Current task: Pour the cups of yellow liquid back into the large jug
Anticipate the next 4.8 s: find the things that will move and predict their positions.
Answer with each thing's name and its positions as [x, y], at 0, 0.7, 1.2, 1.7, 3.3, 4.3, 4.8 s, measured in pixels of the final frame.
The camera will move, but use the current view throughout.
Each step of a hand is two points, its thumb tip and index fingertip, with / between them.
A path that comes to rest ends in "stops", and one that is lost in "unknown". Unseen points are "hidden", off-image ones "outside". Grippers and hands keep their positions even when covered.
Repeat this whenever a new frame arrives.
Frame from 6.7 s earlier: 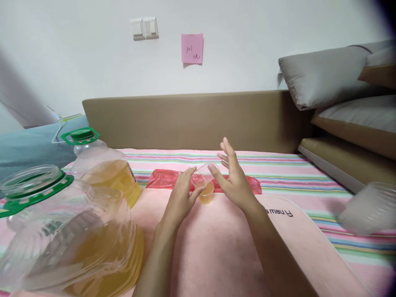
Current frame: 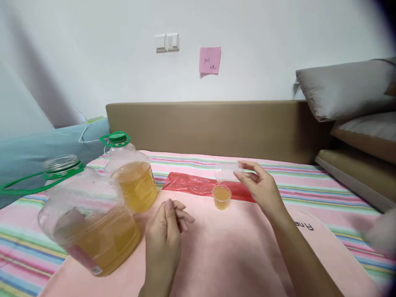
large open plastic jug with green handle: [92, 224] [92, 224] [92, 224] [92, 224] [92, 224] [92, 224] [57, 231]
empty clear plastic cup: [226, 172] outside hidden outside hidden hidden hidden
clear plastic cup for yellow liquid: [222, 196] [222, 196] [222, 196] [222, 196] [222, 196] [210, 200] [210, 198]

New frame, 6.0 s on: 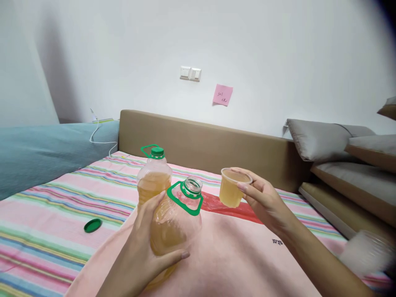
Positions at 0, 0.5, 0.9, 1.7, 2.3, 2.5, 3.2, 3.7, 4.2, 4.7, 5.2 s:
clear plastic cup for yellow liquid: [233, 187] [207, 184] [198, 185] [195, 181] [184, 176] [182, 175] [180, 175] [181, 175] [179, 173] stops
right hand: [237, 181]/[230, 171] [213, 181]/[210, 168] [205, 182]/[203, 169] [200, 184]/[200, 164] [189, 183]/[189, 162] [187, 183]/[187, 161] [184, 185]/[185, 160] [188, 187]/[185, 158] [190, 187]/[182, 160] [187, 187]/[181, 159] [182, 190]/[178, 158]

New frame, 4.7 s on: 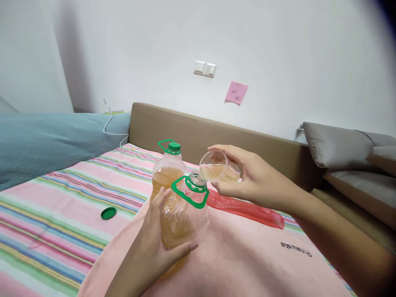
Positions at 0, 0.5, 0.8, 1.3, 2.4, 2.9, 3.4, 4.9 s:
clear plastic cup for yellow liquid: [218, 168] [218, 168] [218, 168] [213, 165] [203, 161] [203, 158] stops
right hand: [216, 183]/[207, 155] [212, 185]/[205, 154] [211, 184]/[204, 152] [210, 185]/[197, 153] [211, 171]/[182, 171] [209, 166]/[180, 167] [206, 168]/[178, 165] [205, 167]/[179, 164]

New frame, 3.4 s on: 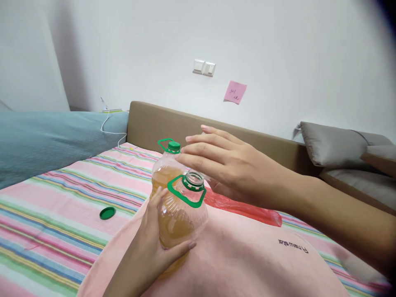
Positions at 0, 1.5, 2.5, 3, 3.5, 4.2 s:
right hand: [207, 167]/[179, 164] [206, 166]/[180, 163] [209, 172]/[184, 155] [203, 171]/[180, 168] [198, 177]/[179, 178] [198, 185]/[180, 184]

